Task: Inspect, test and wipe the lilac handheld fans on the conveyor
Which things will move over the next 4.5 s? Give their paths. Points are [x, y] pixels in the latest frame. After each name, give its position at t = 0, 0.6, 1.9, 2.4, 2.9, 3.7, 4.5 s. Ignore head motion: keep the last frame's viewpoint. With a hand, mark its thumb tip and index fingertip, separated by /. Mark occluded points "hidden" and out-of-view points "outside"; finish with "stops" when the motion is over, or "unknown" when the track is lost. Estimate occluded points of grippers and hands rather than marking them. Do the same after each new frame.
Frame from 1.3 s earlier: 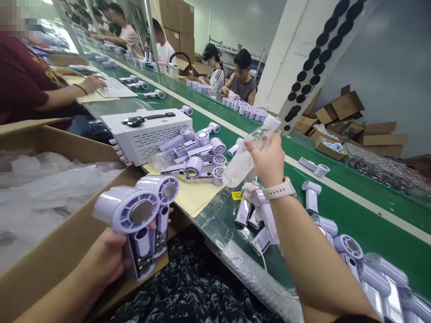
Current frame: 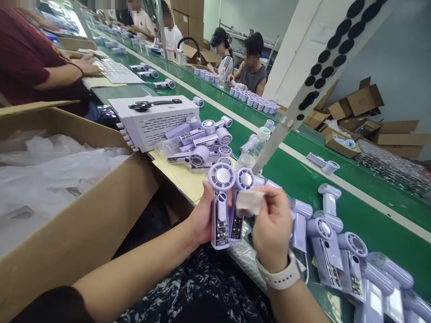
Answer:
white wiping cloth: [249, 202] [232, 225] [237, 246] [257, 201] [236, 195] stops
lilac handheld fan: [221, 199] [222, 209] [216, 222] [200, 202] [221, 180] [301, 225] [285, 220]
lilac handheld fan: [240, 202] [243, 204] [243, 211] [223, 200] [278, 223] [336, 255] [325, 250]
left hand: [204, 180]/[229, 204] [209, 188]/[230, 216] [195, 208]/[226, 235] [181, 180]/[212, 209] [223, 189]/[230, 188] [314, 251]/[305, 232] [296, 240]/[286, 233]
right hand: [259, 197]/[257, 197] [242, 221]/[235, 226] [249, 238]/[236, 236] [259, 194]/[262, 189] [270, 240]/[266, 220] [335, 270]/[318, 247] [320, 257]/[306, 248]

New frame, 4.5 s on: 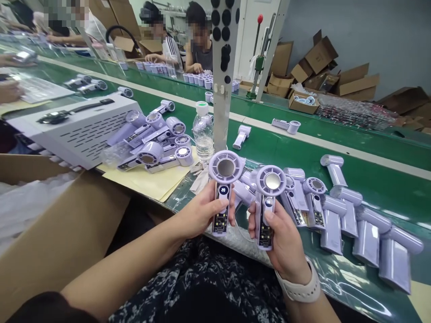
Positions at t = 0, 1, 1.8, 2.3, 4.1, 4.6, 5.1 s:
lilac handheld fan: [223, 188] [226, 194] [233, 204] [239, 208] outside hidden hidden
lilac handheld fan: [268, 202] [269, 206] [278, 218] [277, 213] outside hidden hidden
lilac handheld fan: [334, 169] [334, 169] [334, 169] [334, 169] [334, 169] [298, 150] [270, 136]
lilac handheld fan: [242, 136] [242, 136] [242, 136] [242, 136] [242, 136] [242, 136] [262, 135]
left hand: [231, 203]/[230, 200] [232, 189]/[229, 189] [246, 214]/[245, 202] [240, 205]/[242, 191] unknown
right hand: [263, 210]/[254, 207] [277, 207]/[260, 213] [287, 208]/[270, 215] [292, 204]/[284, 190] outside unknown

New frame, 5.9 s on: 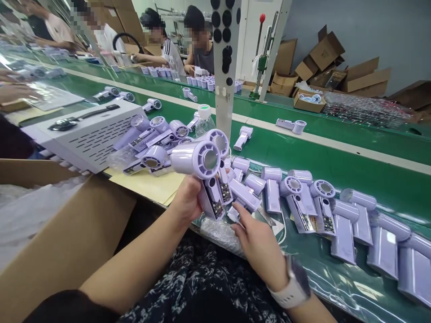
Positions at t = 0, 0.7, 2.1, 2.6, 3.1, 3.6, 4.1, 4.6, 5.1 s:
lilac handheld fan: [203, 175] [237, 173] [226, 184] [212, 174] [202, 166] [247, 188] [237, 185] [245, 191] [242, 192]
lilac handheld fan: [220, 163] [260, 168] [247, 173] [280, 184] [285, 192] [290, 201] [290, 201] [287, 205] [289, 205]
white charging cable: [277, 239] [248, 230] [254, 220] [261, 233] [269, 248] stops
left hand: [190, 178]/[216, 174] [212, 158]/[246, 180] [196, 179]/[237, 193] unknown
right hand: [232, 226]/[228, 208] [244, 222]/[243, 243] [253, 213]/[249, 234] [257, 215]/[259, 193] unknown

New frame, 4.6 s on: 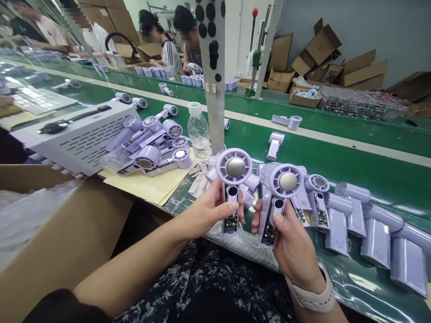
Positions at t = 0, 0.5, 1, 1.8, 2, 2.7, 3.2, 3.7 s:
lilac handheld fan: [232, 187] [229, 187] [240, 199] [234, 196] [236, 199] [230, 258] [193, 211] [242, 218]
lilac handheld fan: [277, 199] [281, 201] [275, 209] [286, 211] [285, 211] [280, 274] hidden hidden
left hand: [241, 204]/[239, 192] [239, 205]/[240, 196] [235, 194]/[240, 187] [233, 193]/[244, 192] [232, 195]/[243, 192] [238, 236]/[241, 236] [213, 199]/[220, 148] [246, 247]/[246, 185]
right hand: [275, 208]/[266, 201] [277, 208]/[268, 201] [288, 203]/[263, 201] [297, 208]/[282, 205] [298, 208]/[285, 203] [283, 254]/[268, 232] unknown

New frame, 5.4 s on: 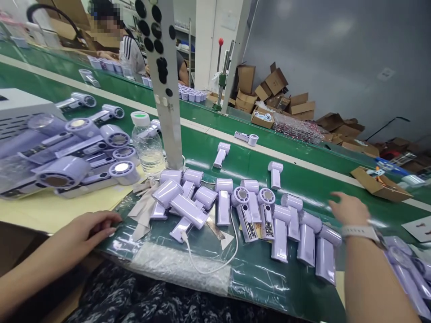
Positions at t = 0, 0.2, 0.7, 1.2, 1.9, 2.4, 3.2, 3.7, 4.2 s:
lilac handheld fan: [275, 173] [267, 169] [171, 129] [144, 207] [163, 201] [174, 200] [152, 204] [158, 216] [162, 214]
lilac handheld fan: [222, 153] [222, 153] [214, 147] [181, 200] [183, 196] [194, 191] [178, 201] [181, 201] [210, 218]
white charging cable: [217, 271] [217, 271] [217, 271] [201, 269] [179, 265] [181, 259] [177, 267] [186, 256] [180, 289]
left hand: [121, 217]/[123, 221] [114, 220]/[118, 222] [109, 219]/[117, 222] [135, 199]/[174, 204] [103, 194]/[172, 210] [125, 191]/[183, 207] [90, 192]/[159, 215] [81, 230]/[170, 227] [149, 224]/[169, 207]
right hand: [319, 195]/[323, 197] [268, 175]/[271, 173] [215, 152]/[219, 153] [171, 239]/[182, 212] [179, 260]/[177, 286] [187, 247]/[179, 268] [178, 259]/[176, 290] [190, 245]/[182, 271] [186, 247]/[194, 215]

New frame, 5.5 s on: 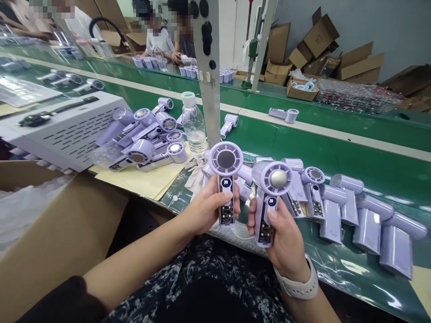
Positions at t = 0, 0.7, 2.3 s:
lilac handheld fan: [226, 179] [226, 183] [247, 196]
lilac handheld fan: [271, 197] [270, 196] [287, 208]
left hand: [234, 195]/[233, 180] [237, 199]/[234, 189] [247, 209]/[253, 181]
right hand: [266, 206]/[258, 199] [268, 202]/[256, 197] [298, 194]/[285, 188]

